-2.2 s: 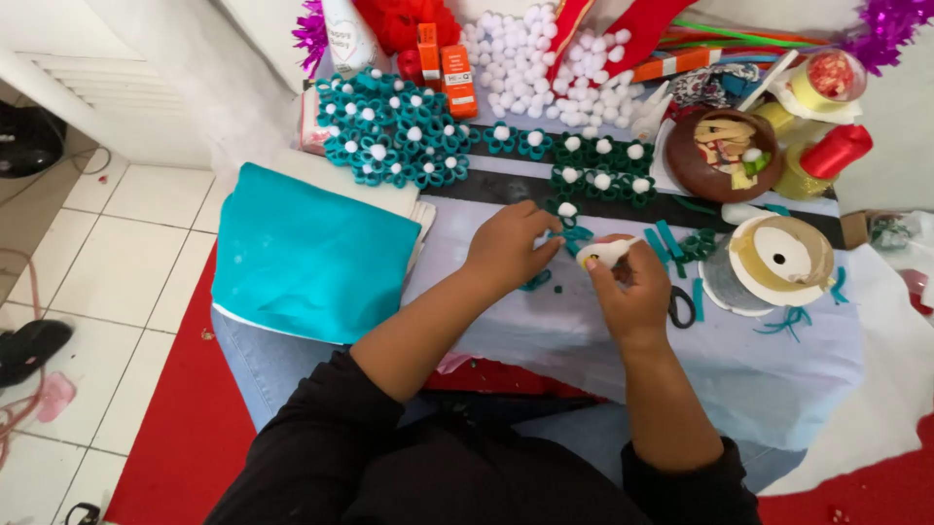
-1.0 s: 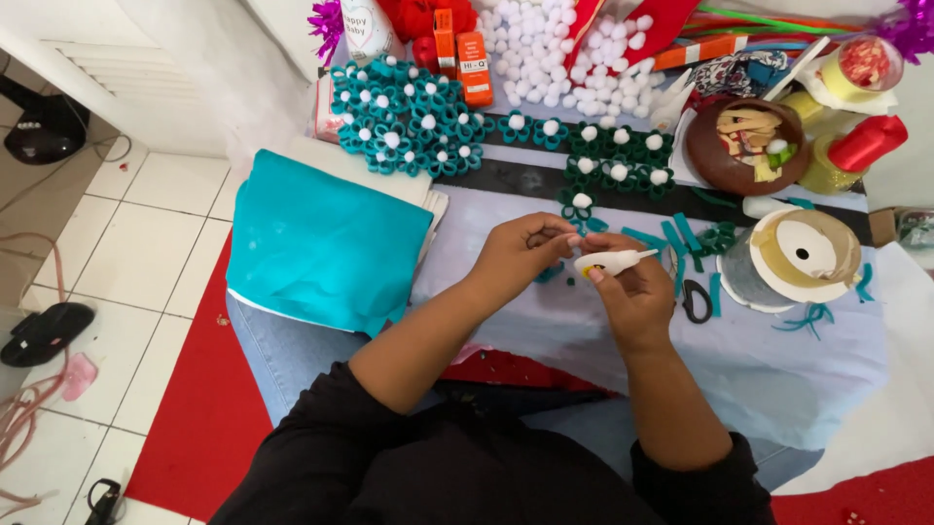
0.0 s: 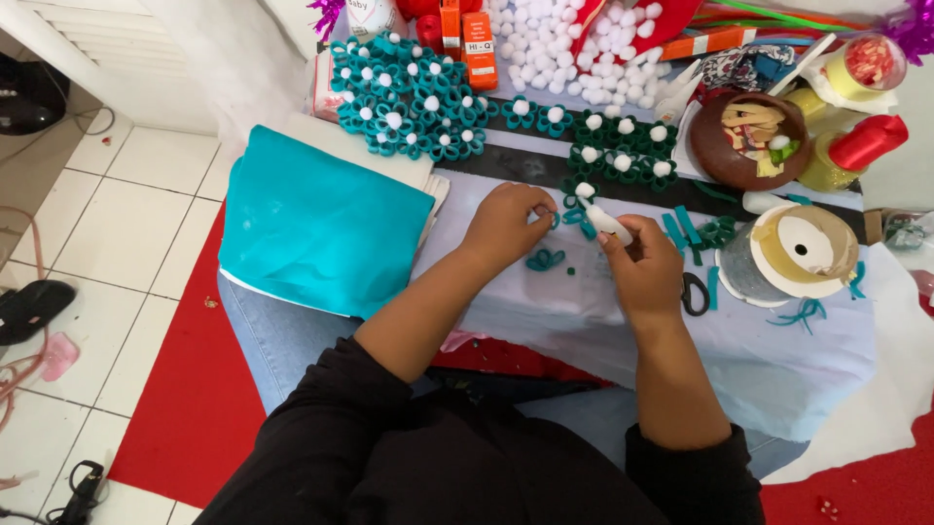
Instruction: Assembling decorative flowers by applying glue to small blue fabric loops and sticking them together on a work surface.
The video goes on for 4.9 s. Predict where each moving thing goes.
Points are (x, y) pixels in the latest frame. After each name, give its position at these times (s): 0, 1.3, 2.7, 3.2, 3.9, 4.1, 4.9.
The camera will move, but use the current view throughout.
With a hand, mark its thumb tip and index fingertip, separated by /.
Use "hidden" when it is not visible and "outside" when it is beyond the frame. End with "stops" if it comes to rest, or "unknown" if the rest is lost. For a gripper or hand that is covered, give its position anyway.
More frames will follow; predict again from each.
white glue bottle with yellow label: (607, 225) (582, 242) (582, 243) (626, 231) (615, 238) (615, 234) (621, 220)
small teal fabric loop: (552, 219) (541, 223) (541, 226) (542, 226) (545, 222) (547, 229) (574, 243)
left hand: (550, 217)/(554, 211) (534, 222)/(544, 213) (533, 221)/(542, 217) (533, 220)/(541, 216) (536, 218)/(541, 215) (540, 227)/(544, 222) (572, 242)/(574, 234)
right hand: (604, 230)/(619, 223) (578, 245)/(585, 236) (577, 247)/(587, 237) (623, 239)/(637, 231) (601, 252)/(631, 246) (607, 249)/(630, 246) (579, 253)/(588, 241)

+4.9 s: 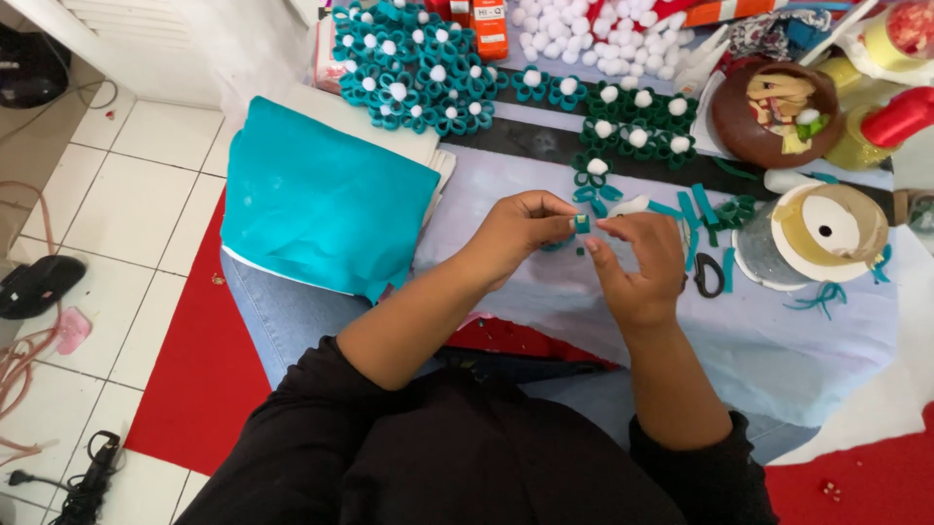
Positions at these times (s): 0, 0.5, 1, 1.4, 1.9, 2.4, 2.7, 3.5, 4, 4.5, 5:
small teal fabric loop: (581, 225) (579, 242) (575, 252) (570, 253) (569, 252) hidden hidden (576, 251) stops
left hand: (579, 224)/(582, 215) (544, 215)/(552, 204) (543, 231)/(551, 227) (546, 234)/(553, 230) (548, 233)/(554, 231) (549, 238)/(553, 235) (549, 237)/(553, 235) (538, 255)/(568, 221) stops
right hand: (586, 235)/(596, 223) (583, 246)/(589, 244) (572, 257)/(576, 254) (566, 255)/(574, 254) (568, 252)/(575, 251) (567, 248)/(578, 249) (564, 248)/(577, 246) (581, 261)/(583, 239) (587, 260)/(578, 231) (589, 259)/(579, 230) (589, 253)/(582, 226)

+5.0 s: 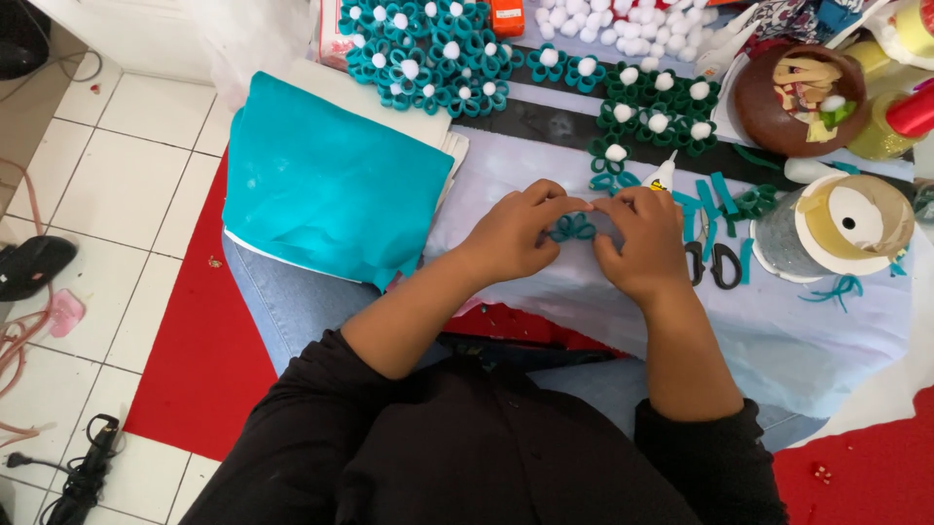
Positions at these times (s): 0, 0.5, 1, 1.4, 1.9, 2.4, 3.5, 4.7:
white glue bottle with yellow label: (660, 178) (660, 178) (660, 178) (660, 178) (660, 178) (660, 178) (660, 178) (643, 186)
small teal fabric loop: (616, 194) (616, 194) (616, 194) (618, 193) (623, 196) (615, 198) (567, 180) (564, 172)
left hand: (545, 236)/(586, 208) (549, 237)/(587, 210) (548, 232)/(587, 206) (545, 219)/(573, 195) (598, 201)/(609, 186) (612, 204)/(615, 194) (564, 180)/(566, 174) (559, 184)/(564, 161)
right hand: (603, 237)/(596, 209) (610, 246)/(609, 233) (645, 209)/(645, 202) (625, 204)/(638, 199) (619, 202)/(632, 202) (608, 209)/(612, 208) (668, 186)/(687, 190) (638, 197)/(654, 180)

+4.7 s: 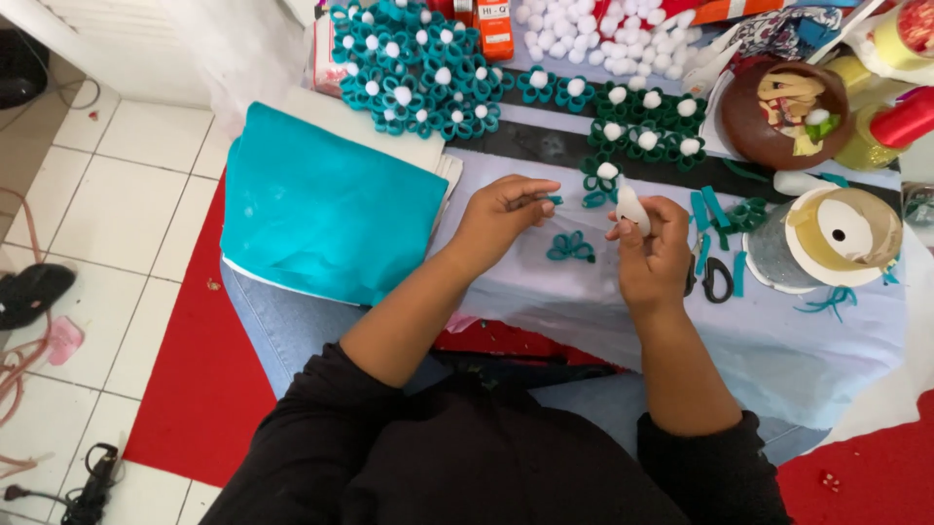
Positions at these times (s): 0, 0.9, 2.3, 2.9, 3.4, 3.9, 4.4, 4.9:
white glue bottle with yellow label: (632, 210) (617, 216) (615, 218) (616, 224) (615, 224) (613, 227) (612, 229) (653, 217)
small teal fabric loop: (555, 198) (569, 193) (570, 196) (569, 206) (569, 207) (568, 209) (566, 214) (568, 202)
right hand: (628, 219)/(643, 202) (616, 221)/(622, 214) (612, 222)/(619, 217) (616, 226)/(623, 220) (611, 225)/(620, 220) (608, 228)/(618, 223) (608, 230)/(615, 225) (649, 219)/(663, 212)

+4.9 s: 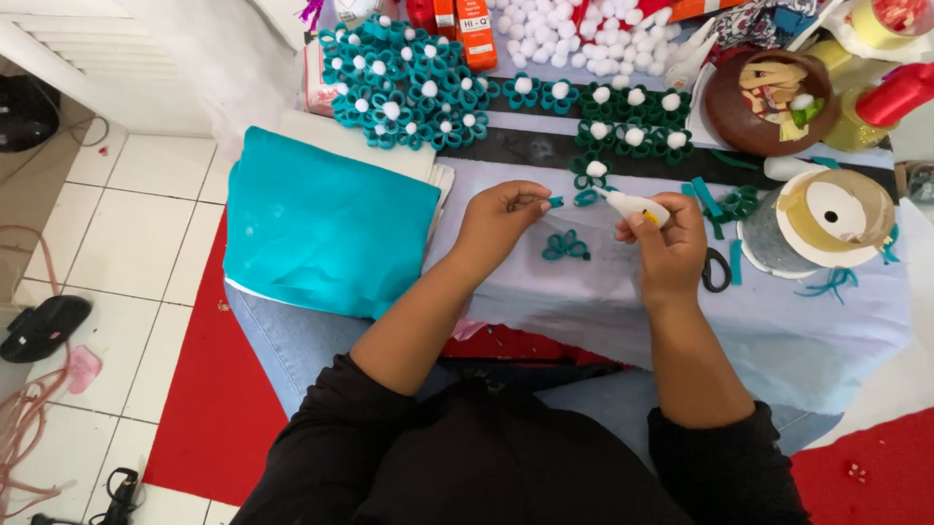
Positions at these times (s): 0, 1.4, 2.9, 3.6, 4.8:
white glue bottle with yellow label: (638, 210) (676, 187) (661, 182) stops
small teal fabric loop: (555, 201) (559, 208) (587, 239) (572, 263) (575, 260)
left hand: (544, 205)/(548, 193) (544, 208)/(555, 201) (577, 254)/(595, 233) (538, 250)/(556, 207) (538, 260)/(562, 214)
right hand: (635, 212)/(648, 204) (665, 193)/(688, 202) (587, 255)/(591, 253) (574, 265)/(583, 269) (580, 262)/(587, 266)

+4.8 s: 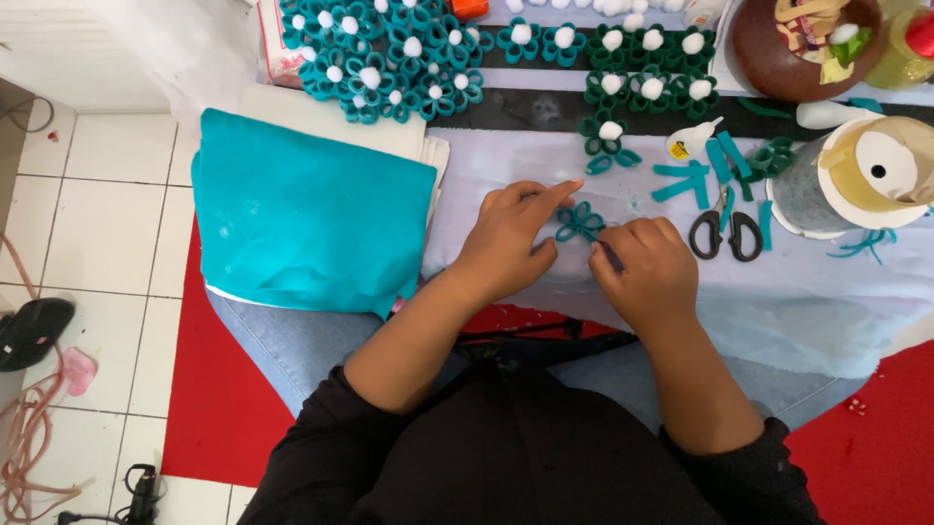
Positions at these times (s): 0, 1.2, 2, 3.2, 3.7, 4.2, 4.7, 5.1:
left hand: (549, 239)/(574, 186) (555, 240)/(585, 202) (561, 241)/(582, 210) (563, 239)/(583, 204) (555, 231)/(580, 201) (563, 234)/(577, 216) (564, 240)/(592, 192) (563, 239)/(591, 193)
right hand: (595, 237)/(604, 241) (597, 234)/(606, 237) (599, 236)/(614, 233) (594, 229)/(611, 236) (617, 235)/(619, 237) stops

